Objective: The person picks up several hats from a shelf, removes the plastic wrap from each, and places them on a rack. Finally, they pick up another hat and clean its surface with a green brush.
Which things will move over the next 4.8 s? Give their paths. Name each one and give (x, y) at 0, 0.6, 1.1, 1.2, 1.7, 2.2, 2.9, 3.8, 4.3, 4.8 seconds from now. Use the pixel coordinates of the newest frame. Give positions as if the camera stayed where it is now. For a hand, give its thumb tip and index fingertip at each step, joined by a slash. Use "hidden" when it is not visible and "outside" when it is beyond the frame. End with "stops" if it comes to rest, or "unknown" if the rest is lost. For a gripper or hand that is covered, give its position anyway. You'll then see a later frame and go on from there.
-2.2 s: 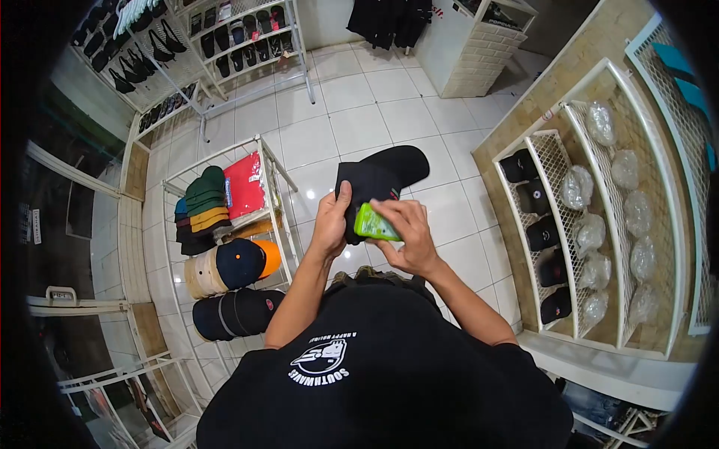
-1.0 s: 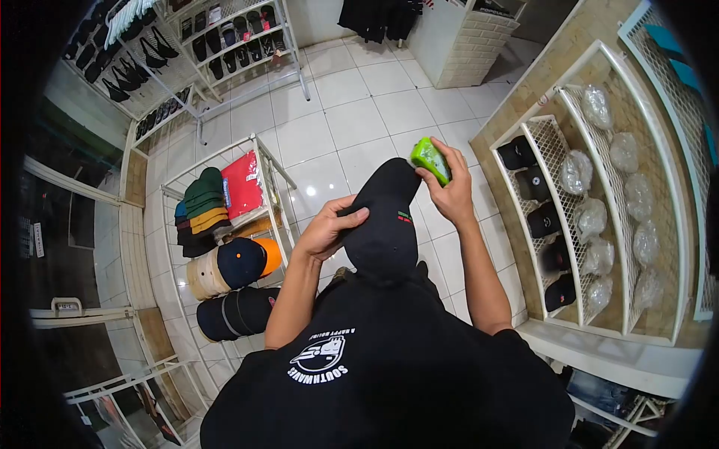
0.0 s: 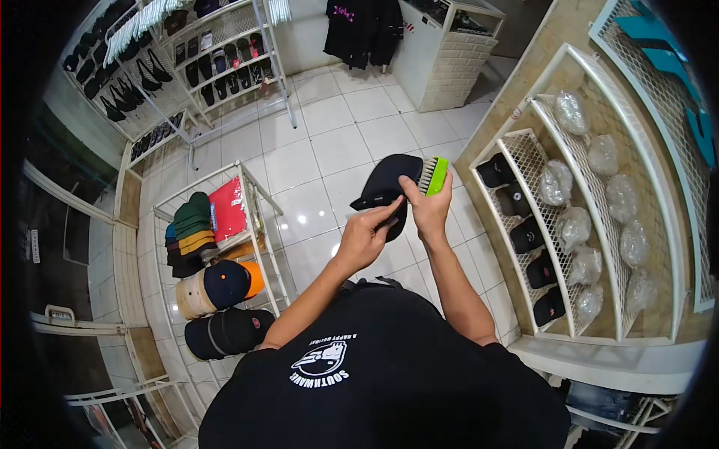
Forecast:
black baseball cap: (388, 191) (450, 207) (455, 217) (445, 219) (448, 219) (454, 207) (448, 213) (451, 206) (436, 205) (439, 221)
green cleaning brush: (434, 176) (505, 187) (453, 184) (458, 178) (445, 180) (439, 189) (434, 193) (437, 184) (469, 183) (457, 188)
left hand: (392, 222)/(402, 196) (424, 209)/(422, 202) (435, 222)/(436, 208) (438, 223)/(439, 207) (430, 218)/(432, 205) (429, 216)/(429, 201) (421, 221)/(421, 205) (428, 214)/(427, 196) (425, 214)/(424, 199) (435, 213)/(436, 216)
right hand: (403, 176)/(431, 161) (495, 186)/(511, 164) (446, 191)/(463, 160) (451, 181)/(471, 157) (437, 188)/(453, 157) (431, 198)/(447, 164) (429, 202)/(442, 170) (431, 190)/(448, 162) (458, 188)/(480, 162) (451, 202)/(464, 167)

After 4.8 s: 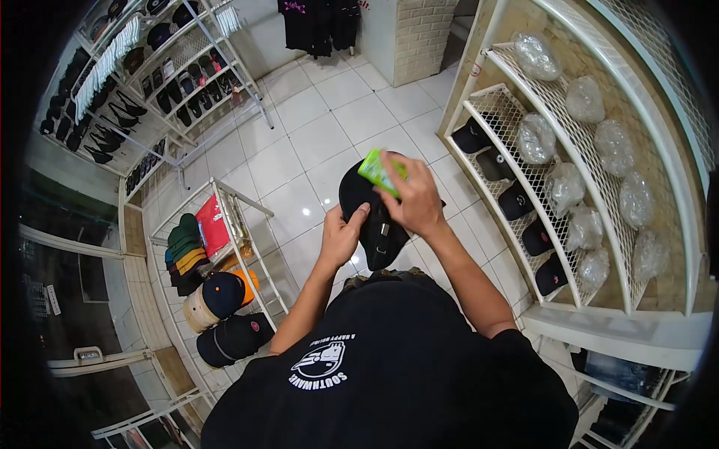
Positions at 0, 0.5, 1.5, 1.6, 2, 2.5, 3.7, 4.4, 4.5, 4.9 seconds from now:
black baseball cap: (374, 211) (369, 212) (360, 208) (356, 207) (355, 205) (316, 212) (256, 202) (299, 219) (331, 217) (351, 215)
green cleaning brush: (382, 173) (369, 174) (385, 178) (380, 183) (382, 168) (334, 157) (325, 154) (299, 150) (313, 149) (375, 148)
left hand: (367, 203)/(372, 206) (349, 196)/(357, 209) (344, 196)/(351, 213) (342, 195)/(348, 212) (340, 194)/(346, 213) (301, 207)/(311, 219) (221, 212)/(227, 201) (291, 211)/(247, 208) (301, 222)/(244, 207) (318, 218)/(315, 218)
right hand: (380, 189)/(384, 149) (366, 188)/(371, 151) (378, 189)/(389, 154) (373, 198)/(378, 164) (378, 176)/(392, 143) (329, 165)/(337, 129) (310, 153)/(328, 127) (305, 175)/(276, 125) (322, 177)/(294, 127) (354, 159)/(370, 96)

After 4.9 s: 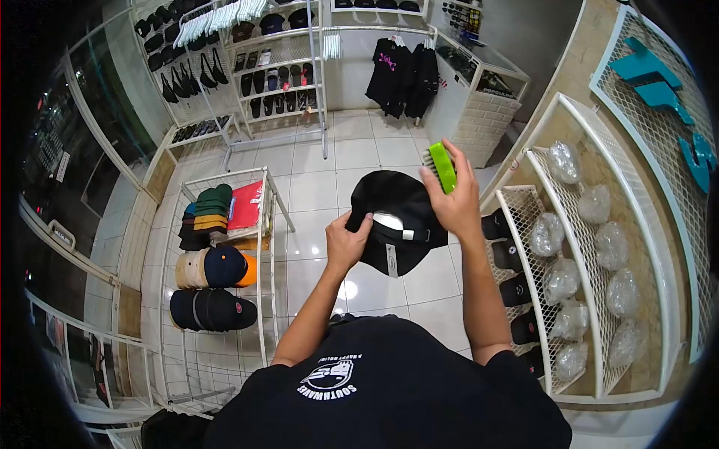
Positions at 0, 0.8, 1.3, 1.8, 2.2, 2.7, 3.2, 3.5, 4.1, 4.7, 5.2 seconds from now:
black baseball cap: (395, 221) (385, 235) (364, 218) (347, 219) (343, 213) (339, 208) (338, 203) (328, 192) (340, 208) (342, 216) (335, 216)
green cleaning brush: (440, 167) (392, 189) (384, 180) (355, 185) (372, 189) (358, 184) (357, 184) (390, 174) (359, 192) (326, 193) (344, 190)
left hand: (372, 212)/(367, 214) (368, 213)/(364, 215) (349, 201)/(351, 194) (331, 203)/(333, 198) (326, 203)/(330, 195) (323, 203)/(327, 189) (322, 202)/(324, 184) (307, 192)/(306, 187) (307, 189)/(323, 184) (317, 222)/(332, 201) (316, 227)/(334, 201)
right hand: (427, 168)/(448, 137) (385, 196)/(404, 173) (375, 186)/(396, 165) (346, 187)/(370, 175) (364, 187)/(391, 178) (348, 183)/(377, 175) (347, 183)/(376, 175) (375, 173)/(400, 170) (354, 196)/(367, 182) (320, 203)/(337, 179) (335, 192)/(356, 179)

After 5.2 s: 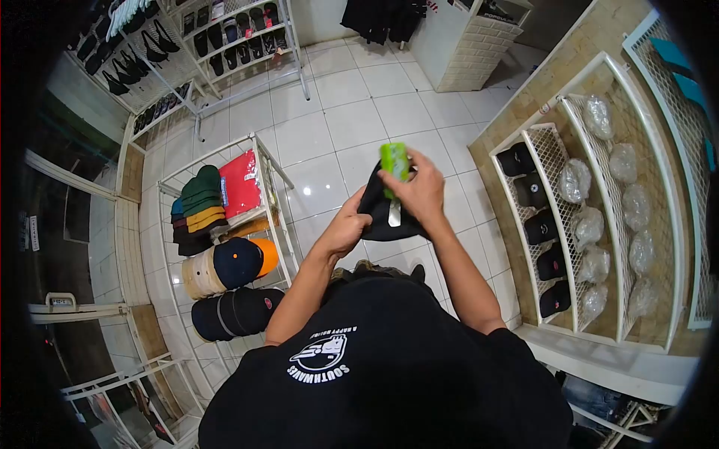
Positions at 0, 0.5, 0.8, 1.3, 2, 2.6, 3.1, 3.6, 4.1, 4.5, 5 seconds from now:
black baseball cap: (390, 204) (386, 207) (387, 209) (382, 209) (378, 188) (403, 214) (391, 197) (389, 204) (396, 200) (377, 202) (376, 206)
green cleaning brush: (394, 168) (407, 166) (395, 175) (393, 182) (441, 192) (409, 194) (406, 158) (377, 176) (371, 178) (403, 168) (395, 170)
left hand: (369, 224)/(382, 183) (368, 226)/(383, 184) (366, 222)/(379, 183) (361, 225)/(377, 186) (345, 203)/(352, 180) (368, 201)/(371, 186) (379, 199)/(380, 186) (368, 205)/(372, 193) (368, 203)/(372, 191) (374, 205)/(365, 185) (358, 182)/(361, 181)
right hand: (384, 174)/(404, 151) (397, 166)/(423, 145) (388, 177)/(410, 152) (384, 191)/(404, 159) (451, 191)/(430, 169) (413, 211)/(404, 172) (401, 163)/(418, 133) (374, 182)/(386, 152) (364, 188)/(378, 154) (397, 173)/(415, 145) (386, 181)/(399, 149)

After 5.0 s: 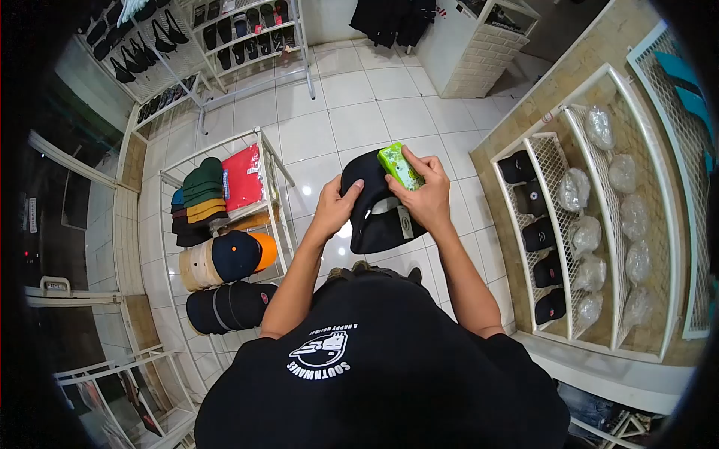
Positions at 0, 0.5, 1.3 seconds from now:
green cleaning brush: (400, 167) (401, 165) (414, 167)
right hand: (391, 178)/(405, 148) (393, 172)/(406, 144) (404, 173)/(421, 147)

